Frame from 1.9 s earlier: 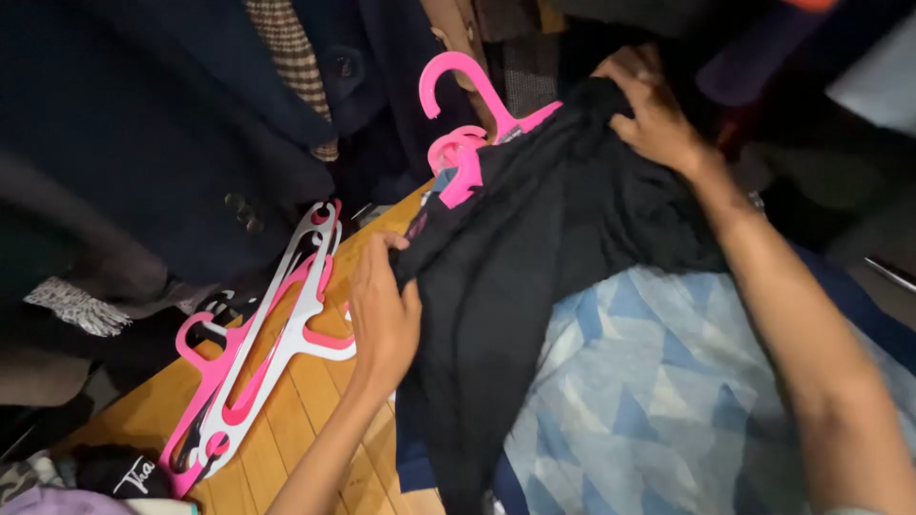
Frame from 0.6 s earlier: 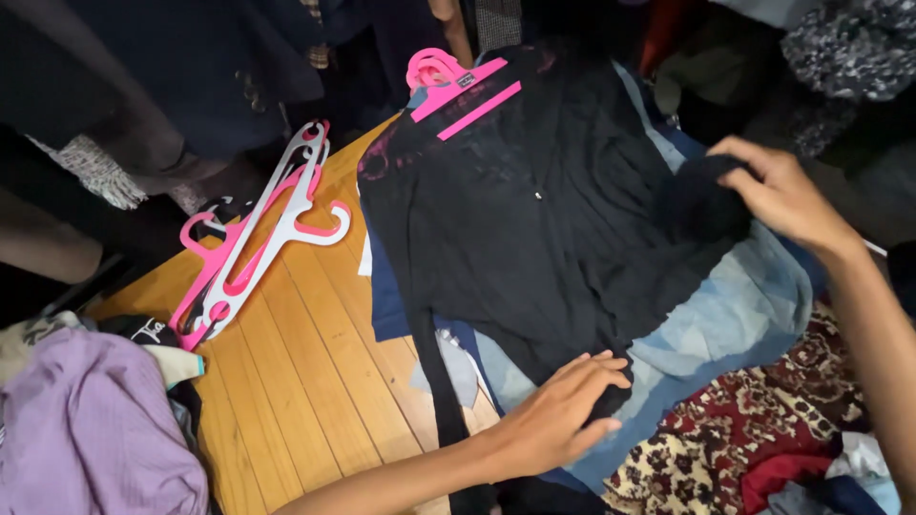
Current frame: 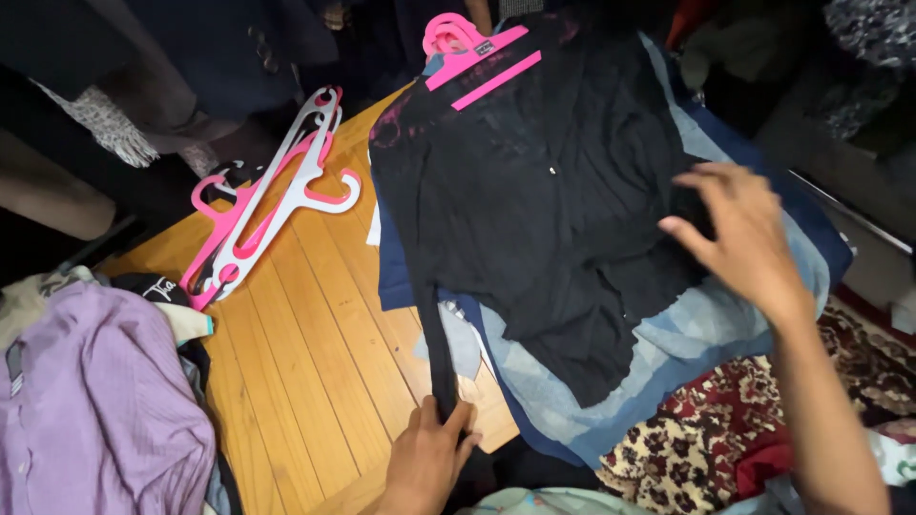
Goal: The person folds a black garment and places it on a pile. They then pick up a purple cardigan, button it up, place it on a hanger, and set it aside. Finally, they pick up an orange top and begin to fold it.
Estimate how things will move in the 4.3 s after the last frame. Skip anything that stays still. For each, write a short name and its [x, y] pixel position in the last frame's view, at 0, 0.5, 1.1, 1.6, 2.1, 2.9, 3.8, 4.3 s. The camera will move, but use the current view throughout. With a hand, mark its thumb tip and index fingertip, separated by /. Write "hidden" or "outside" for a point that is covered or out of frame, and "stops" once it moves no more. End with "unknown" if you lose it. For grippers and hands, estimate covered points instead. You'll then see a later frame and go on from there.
black cardigan: [544, 197] [554, 191] [552, 199] [557, 199] [505, 184] stops
purple cardigan: [97, 408] [97, 408] [97, 408] [97, 408] [97, 408] [97, 408] [207, 449] [223, 436]
left hand: [476, 436]/[464, 419] [584, 392]/[563, 340] [584, 354]/[536, 288] [607, 385]/[625, 315] [565, 400]/[561, 359] outside/[99, 502] outside outside
right hand: [667, 224]/[681, 179] [804, 187]/[810, 189] [646, 281]/[639, 256] [648, 278]/[628, 280] [584, 278]/[574, 241] [309, 404]/[290, 381] [187, 421]/[193, 429] [148, 492]/[169, 470]

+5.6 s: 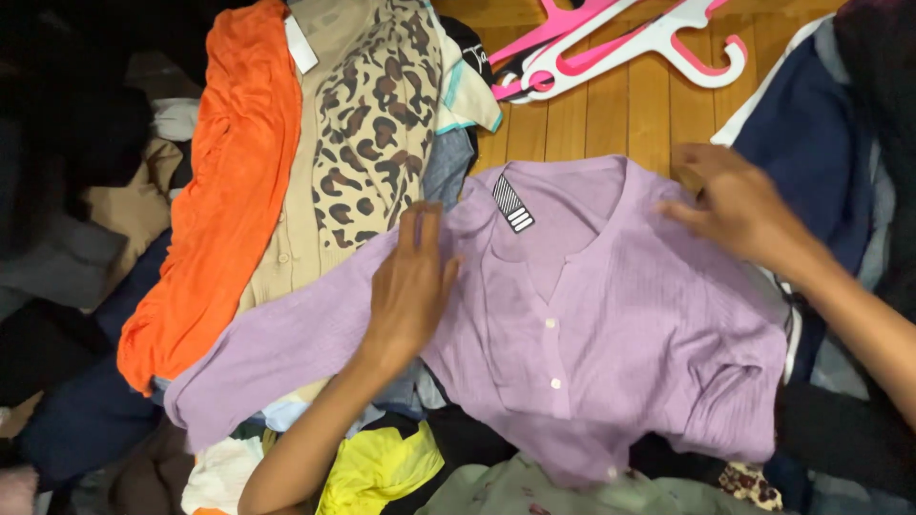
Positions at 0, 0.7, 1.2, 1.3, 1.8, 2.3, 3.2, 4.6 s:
purple cardigan: [580, 315] [591, 215] [586, 253] [587, 253] [582, 241] stops
left hand: [459, 259]/[441, 208] [403, 22]/outside [538, 210]/[552, 149] [569, 184]/[565, 175] [576, 174]/[572, 172] [575, 174]/[572, 173] [544, 146]/[548, 142] [549, 273]/[549, 261]
right hand: [656, 207]/[688, 199] outside/[837, 14] [605, 164]/[597, 156] [591, 166]/[586, 160] [588, 170]/[587, 165] [590, 169]/[590, 165] [578, 191]/[589, 166] [575, 269]/[567, 255]

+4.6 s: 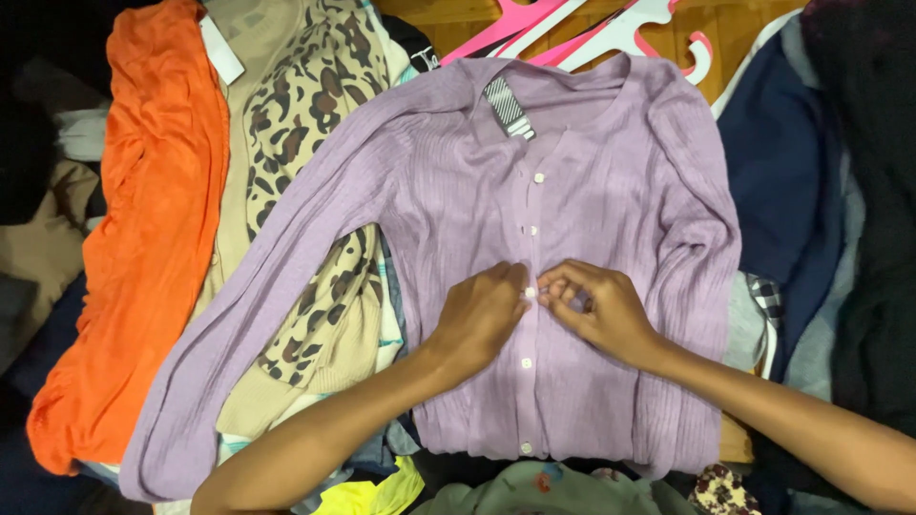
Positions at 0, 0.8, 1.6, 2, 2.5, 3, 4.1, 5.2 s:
purple cardigan: [551, 265] [555, 255] [550, 261] [556, 252] [564, 256] stops
left hand: [519, 307]/[518, 293] [537, 298]/[533, 297] [462, 193]/[468, 181] [521, 268]/[525, 238] [531, 296]/[534, 280] [534, 290]/[533, 288] [546, 279]/[544, 256] [538, 369]/[524, 352]
right hand: [546, 299]/[537, 285] [552, 292]/[549, 290] [539, 314]/[533, 256] [575, 241]/[561, 209] [552, 270]/[559, 251] [549, 282]/[548, 268] [552, 279]/[555, 277] [544, 316]/[552, 314]

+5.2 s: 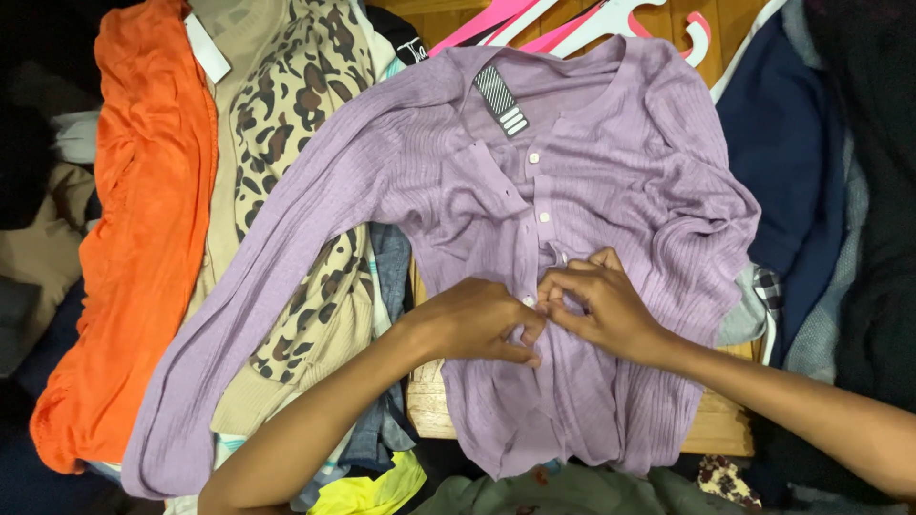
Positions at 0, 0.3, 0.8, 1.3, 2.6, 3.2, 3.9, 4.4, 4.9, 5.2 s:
left hand: [533, 366]/[519, 349] [505, 353]/[486, 351] [502, 321]/[486, 319] [533, 298]/[528, 296] [552, 323]/[550, 303] [538, 317]/[524, 313] [546, 294]/[551, 297] [538, 310]/[530, 303] [542, 314]/[526, 313] [541, 306]/[535, 308]
right hand: [540, 311]/[549, 309] [537, 306]/[540, 304] [551, 284]/[550, 284] [542, 295]/[550, 291] [588, 234]/[585, 229] [569, 264]/[581, 251] [544, 315]/[552, 315] [540, 313]/[550, 306] [543, 317]/[548, 315] [540, 313]/[546, 313]

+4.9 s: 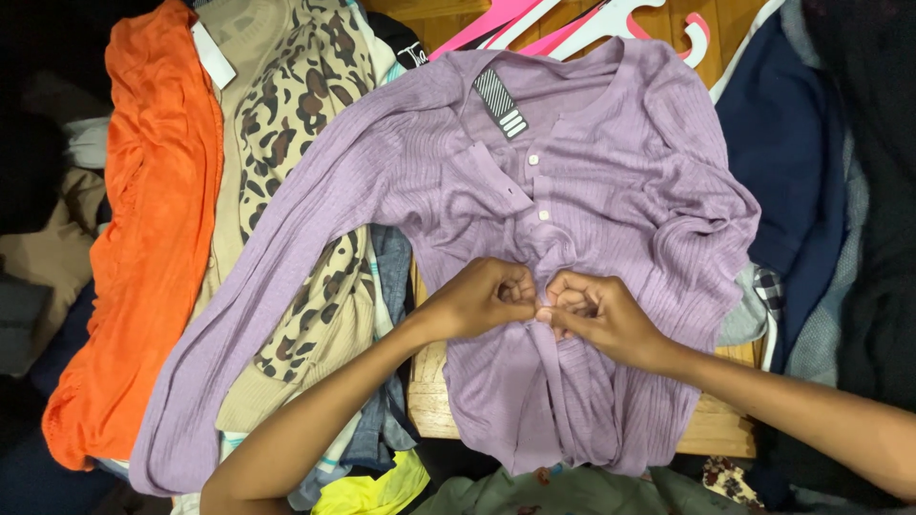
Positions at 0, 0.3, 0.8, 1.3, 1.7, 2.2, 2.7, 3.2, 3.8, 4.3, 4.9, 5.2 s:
purple cardigan: [561, 250] [560, 249] [562, 249] [556, 249] [552, 252] [559, 256] [564, 271] [559, 268] [553, 260] [547, 274] [553, 278] [552, 283]
white plastic hanger: [608, 17] [608, 17] [608, 17] [608, 17] [608, 17] [608, 17] [608, 17] [585, 15] outside [605, 26] [633, 146] [598, 139]
left hand: [540, 313]/[525, 312] [539, 304]/[534, 306] [522, 297]/[531, 279] [497, 260]/[479, 234] [460, 347]/[452, 343] [544, 319]/[555, 299] [466, 201]/[433, 174] [431, 192]/[433, 205] [348, 145]/[371, 155] [337, 146]/[376, 108] [353, 158]/[378, 159] [470, 259]/[500, 192]
right hand: [541, 315]/[546, 314] [538, 311]/[544, 312] [537, 317]/[540, 293] [653, 218]/[627, 229] [658, 259]/[669, 227] [667, 272]/[659, 287] [687, 220]/[697, 208] [618, 4]/outside [634, 11]/outside [629, 26]/[659, 5] [661, 128]/[657, 96] [617, 133]/[628, 104]

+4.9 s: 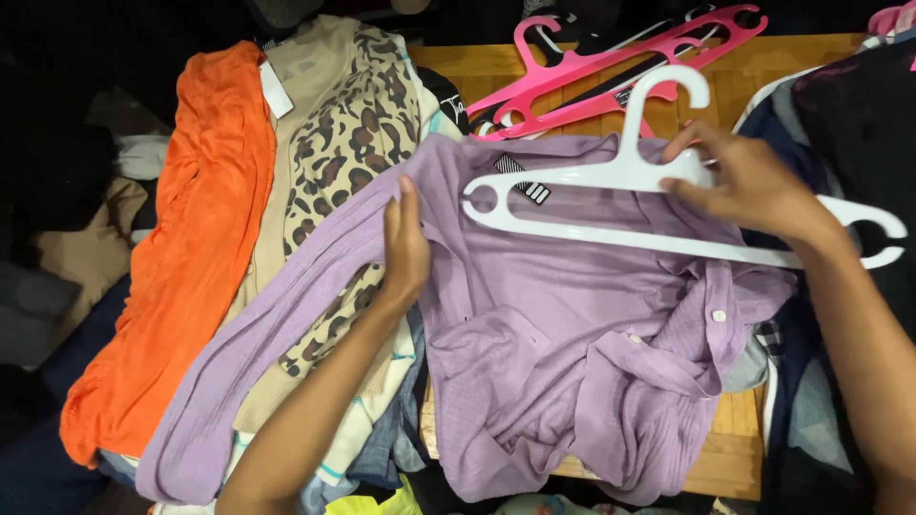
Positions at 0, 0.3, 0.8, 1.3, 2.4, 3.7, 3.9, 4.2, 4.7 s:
purple cardigan: [572, 308] [577, 307] [576, 307] [566, 303] [567, 320] [585, 305] [584, 279] [580, 294] [572, 293]
white plastic hanger: [651, 193] [621, 186] [614, 189] [624, 179] [564, 184] [551, 182] [551, 120] [555, 147] [555, 147]
left hand: [406, 183]/[419, 189] [510, 275]/[530, 225] [496, 235]/[479, 225] [372, 159]/[382, 185] [442, 195]/[434, 198] [461, 196]/[445, 185] [451, 150]/[434, 142] [521, 198]/[510, 171] [559, 270]/[542, 257]
right hand: [674, 183]/[670, 156] [634, 184]/[645, 161] [611, 193]/[629, 140] [627, 183]/[665, 130] [728, 125]/[732, 115] [758, 91]/[795, 80] [721, 119]/[760, 84] [634, 195]/[628, 174] [602, 209]/[615, 200]

